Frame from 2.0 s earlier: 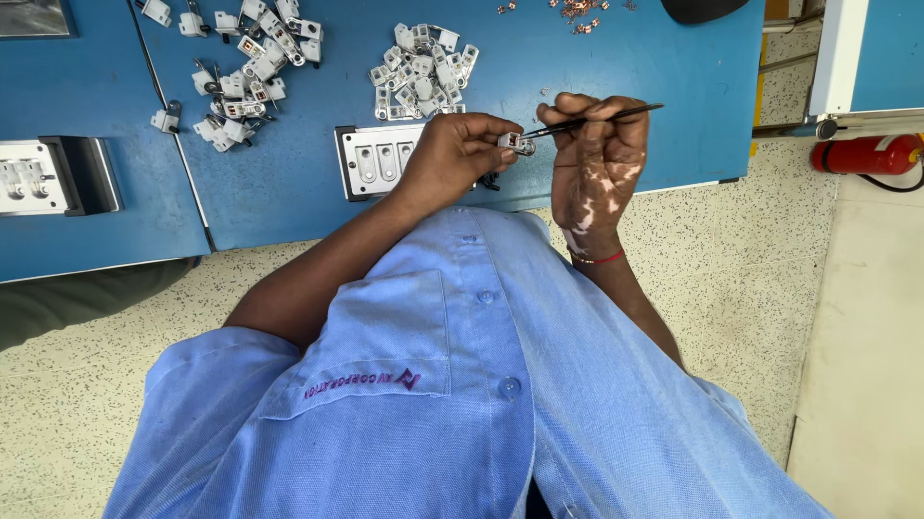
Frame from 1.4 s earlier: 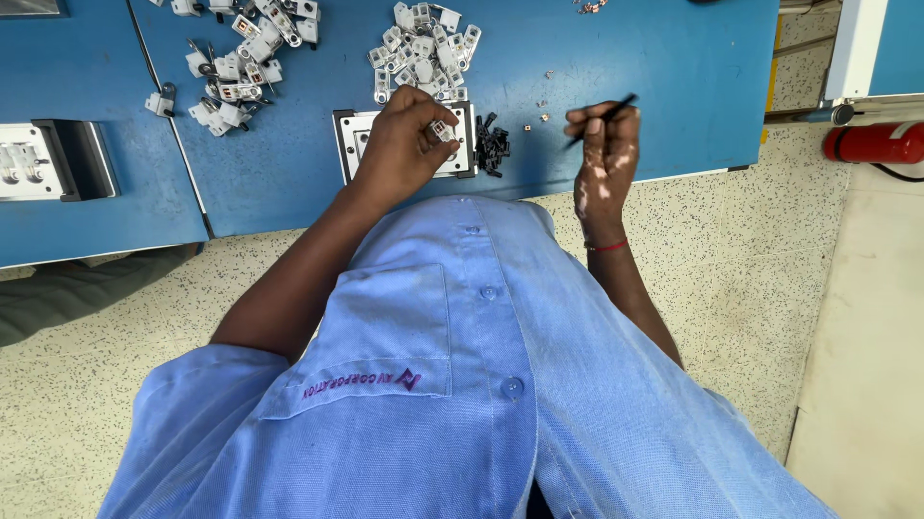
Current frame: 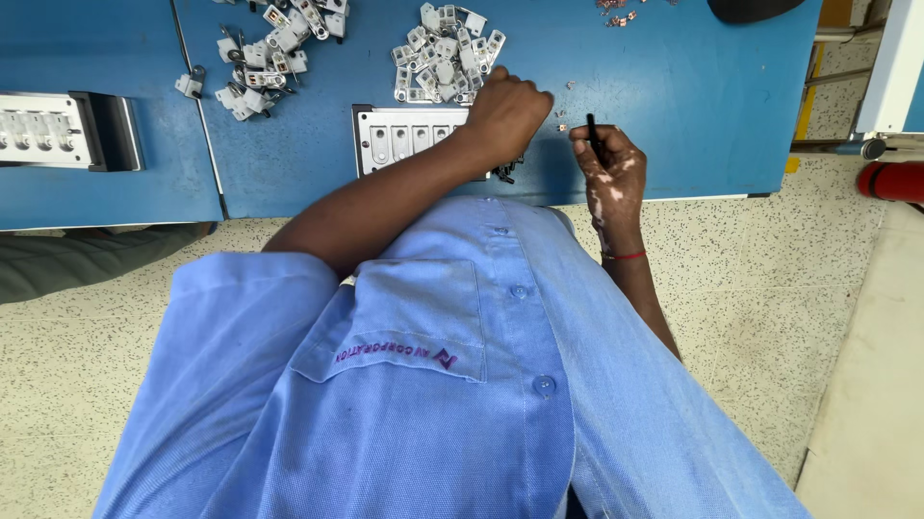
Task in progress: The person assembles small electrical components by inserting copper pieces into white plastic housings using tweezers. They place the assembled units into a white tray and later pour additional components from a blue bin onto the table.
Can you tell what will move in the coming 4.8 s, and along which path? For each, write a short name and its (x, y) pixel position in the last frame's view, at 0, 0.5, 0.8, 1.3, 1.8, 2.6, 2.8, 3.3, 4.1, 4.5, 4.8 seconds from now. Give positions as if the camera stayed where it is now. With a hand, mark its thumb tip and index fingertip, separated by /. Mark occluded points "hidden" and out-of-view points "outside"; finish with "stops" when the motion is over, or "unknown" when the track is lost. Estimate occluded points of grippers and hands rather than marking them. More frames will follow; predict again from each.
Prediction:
black tweezers: (595, 138) (551, 142) (539, 154) (526, 210) (531, 140) (583, 115) (571, 122) (548, 138) (555, 123) (581, 145) (613, 152)
white plastic housing: hidden hidden hidden hidden (510, 137) (519, 142) (518, 142) (503, 144) (433, 139) (442, 140) (442, 140)
left hand: (523, 123)/(532, 120) (505, 145)/(500, 125) (507, 160)/(500, 142) (455, 92)/(439, 75) (510, 155)/(509, 132) (509, 153)/(511, 132) (508, 153)/(510, 134) (494, 153)/(496, 134) (437, 149)/(435, 121) (509, 139)/(512, 137) (554, 148)/(564, 143)
right hand: (573, 138)/(577, 136) (524, 136)/(534, 132) (512, 157)/(526, 139) (501, 223)/(500, 214) (513, 138)/(518, 127) (583, 116)/(583, 107) (571, 123)/(572, 114) (535, 147)/(534, 138) (546, 124)/(557, 122) (563, 147)/(567, 153) (587, 146)/(595, 148)

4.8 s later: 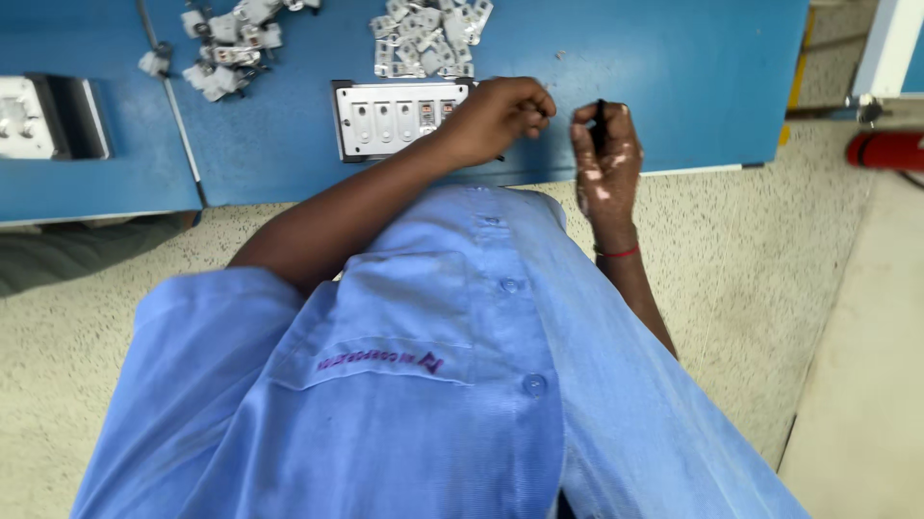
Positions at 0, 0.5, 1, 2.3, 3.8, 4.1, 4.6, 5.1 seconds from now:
black tweezers: (601, 124) (526, 135) (498, 186) (543, 101) (576, 112) (589, 118) (560, 104) (517, 109)
white plastic housing: hidden hidden hidden (465, 121) (400, 113) stops
small black pin: hidden hidden hidden hidden hidden hidden (520, 105) (489, 113)
left hand: (539, 123)/(549, 117) (482, 145)/(485, 115) (384, 55)/(366, 39) (481, 132)/(489, 110) (425, 125)/(416, 84) (517, 107)/(517, 96) (514, 99)/(518, 99) (481, 108)/(485, 103)
right hand: (573, 119)/(582, 121) (493, 148)/(502, 127) (476, 204)/(475, 196) (543, 101)/(545, 93) (550, 132)/(561, 125) (554, 135)/(571, 132) (533, 117)/(545, 105) (492, 116)/(503, 104)

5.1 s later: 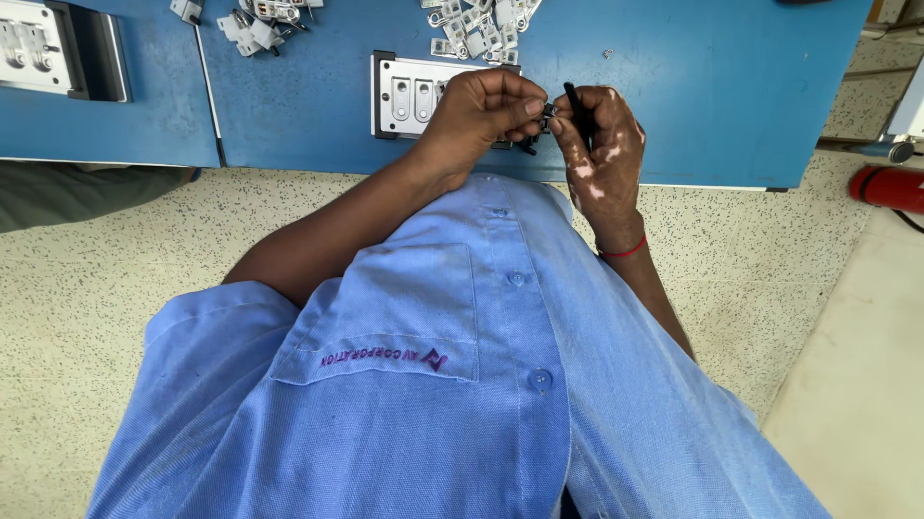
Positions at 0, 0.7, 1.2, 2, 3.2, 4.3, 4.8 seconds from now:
black tweezers: (579, 112) (540, 190) (544, 184) (571, 128) (574, 129) (584, 73) (594, 114)
white plastic housing: hidden hidden hidden (501, 97) (399, 97) (417, 111) (417, 111)
left hand: (539, 106)/(542, 101) (451, 124)/(447, 87) (453, 122)/(454, 87) (501, 110)/(499, 87) (421, 107)/(409, 82) (523, 128)/(523, 131) (551, 106)/(551, 105)
right hand: (552, 116)/(566, 105) (511, 209)/(509, 199) (516, 200)/(515, 191) (538, 129)/(552, 115) (568, 132)/(563, 133) (572, 80)/(584, 66) (564, 123)/(575, 110)

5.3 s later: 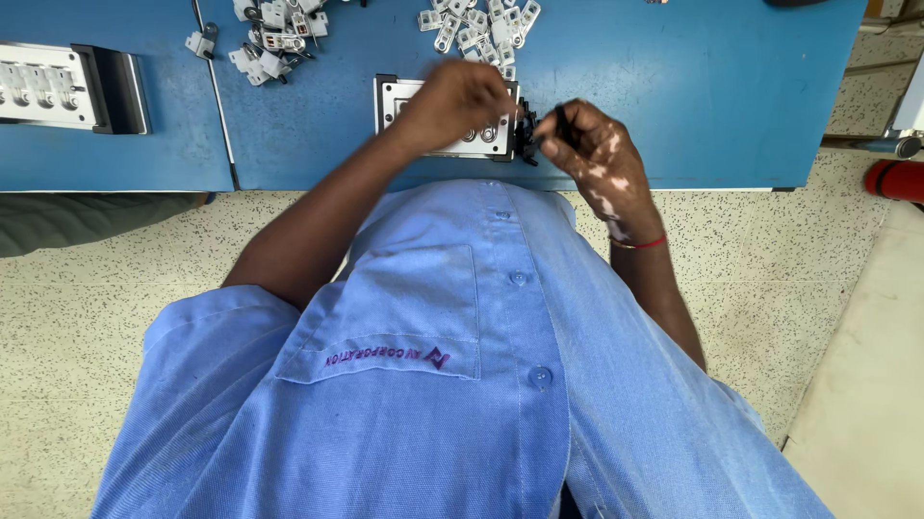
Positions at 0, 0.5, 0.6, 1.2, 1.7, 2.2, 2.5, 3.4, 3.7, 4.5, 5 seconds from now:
black tweezers: (564, 127) (567, 172) (565, 141) (610, 99) (586, 112) (602, 132) (613, 113) (633, 144) (626, 153) (646, 152) (641, 24)
white five-slot tray: (446, 118) (446, 118) (446, 118) (446, 118) (446, 118) (446, 118) (446, 118) (128, 169) (130, 176) (43, 90) (43, 90)
white plastic housing: (483, 119) (483, 119) (483, 119) (483, 119) (483, 119) (483, 119) (483, 119) (175, 175) (174, 176) (95, 95) (95, 95)
white plastic housing: (461, 119) (461, 119) (461, 119) (461, 119) (461, 119) (461, 119) (461, 119) (155, 171) (152, 174) (63, 92) (63, 92)
white plastic housing: (440, 118) (440, 118) (440, 118) (440, 118) (440, 118) (440, 118) (440, 118) (128, 172) (122, 177) (29, 87) (29, 87)
white plastic housing: hidden (467, 52) (483, 78) (519, 114) (525, 119) (387, 98) (389, 112) hidden hidden (25, 133) hidden
small copper contact: (541, 138) (540, 179) hidden hidden hidden hidden hidden hidden hidden hidden hidden
left hand: (519, 109)/(512, 105) (466, 64)/(458, 43) (484, 94)/(480, 72) (517, 131)/(524, 102) (517, 136)/(529, 110) (402, 115)/(391, 81) (404, 127)/(394, 86) (134, 157)/(144, 104) (139, 161)/(157, 117) (291, 171)/(247, 125) (356, 140)/(342, 114)
right hand: (541, 147)/(542, 138) (530, 186)/(539, 176) (533, 143)/(544, 138) (605, 94)/(604, 89) (586, 110)/(588, 104) (582, 129)/(573, 126) (590, 119)/(582, 121) (599, 159)/(602, 161) (598, 162)/(596, 160) (618, 164)/(634, 146) (652, 37)/(651, 24)

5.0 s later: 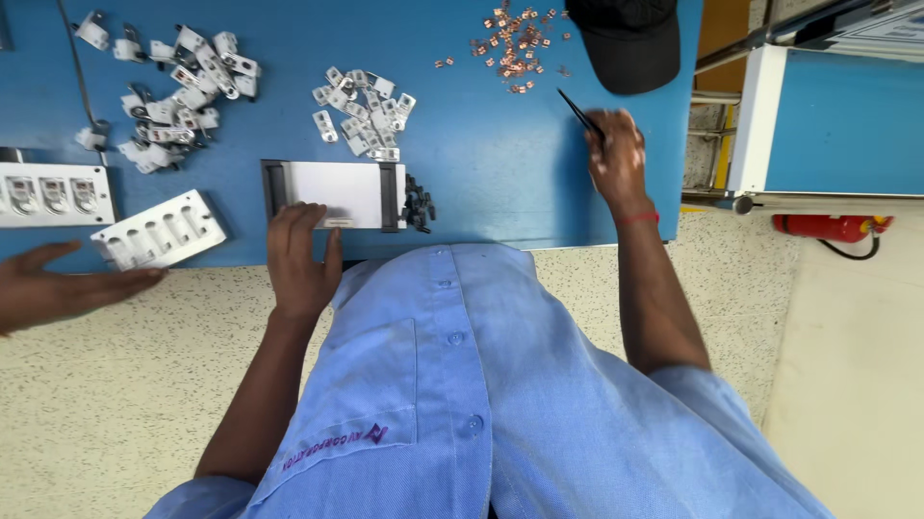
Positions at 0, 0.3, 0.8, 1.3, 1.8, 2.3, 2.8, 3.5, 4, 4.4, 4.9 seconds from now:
black tweezers: (582, 115) (577, 30) (584, 107) (564, 139) (550, 114) (525, 123) (505, 183) (503, 170) (510, 200) (536, 193) (532, 211)
bunch of small copper contacts: (515, 43) (515, 43) (533, 148) (530, 169) (520, 169) (504, 173) (500, 196) (489, 194) stops
left hand: (337, 229)/(324, 209) (349, 235)/(339, 217) (334, 255)/(324, 247) (350, 238)/(343, 226) (350, 240)/(345, 228) (345, 242)/(340, 230) (341, 242)/(336, 231) (243, 208)/(236, 200) (238, 209)/(256, 200) stops
right hand: (593, 124)/(590, 115) (582, 44)/(579, 26) (604, 113)/(598, 103) (585, 152)/(580, 139) (567, 126)/(561, 119) (550, 131)/(540, 121) (537, 177)/(525, 168) (530, 183)/(526, 168) (537, 211)/(528, 200) (561, 208)/(553, 198) (556, 225)/(546, 214)

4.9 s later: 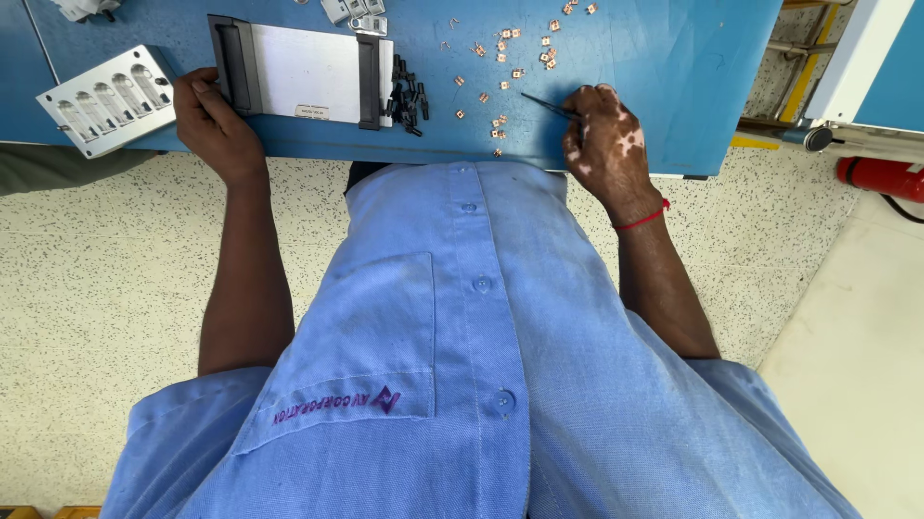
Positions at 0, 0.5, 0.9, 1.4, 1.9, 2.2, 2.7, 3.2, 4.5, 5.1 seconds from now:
black tweezers: (553, 108) (528, 141) (524, 161) (532, 141) (585, 136) (593, 132) (568, 78) (579, 96) (576, 91) (603, 95)
left hand: (192, 81)/(217, 78) (190, 80)/(216, 76) (194, 82)/(218, 75) (314, 93)/(308, 88) (483, 127)/(472, 114) (473, 123)/(465, 116) (452, 127)/(443, 110) (447, 126)/(439, 114) (488, 78)/(487, 66) (535, 93)/(527, 84)
right hand: (579, 127)/(570, 112) (561, 151)/(552, 133) (562, 167)/(548, 149) (555, 162)/(552, 141) (606, 157)/(599, 143) (614, 156)/(610, 145) (601, 86)/(593, 73) (610, 108)/(601, 95) (607, 110)/(598, 91) (627, 120)/(623, 104)

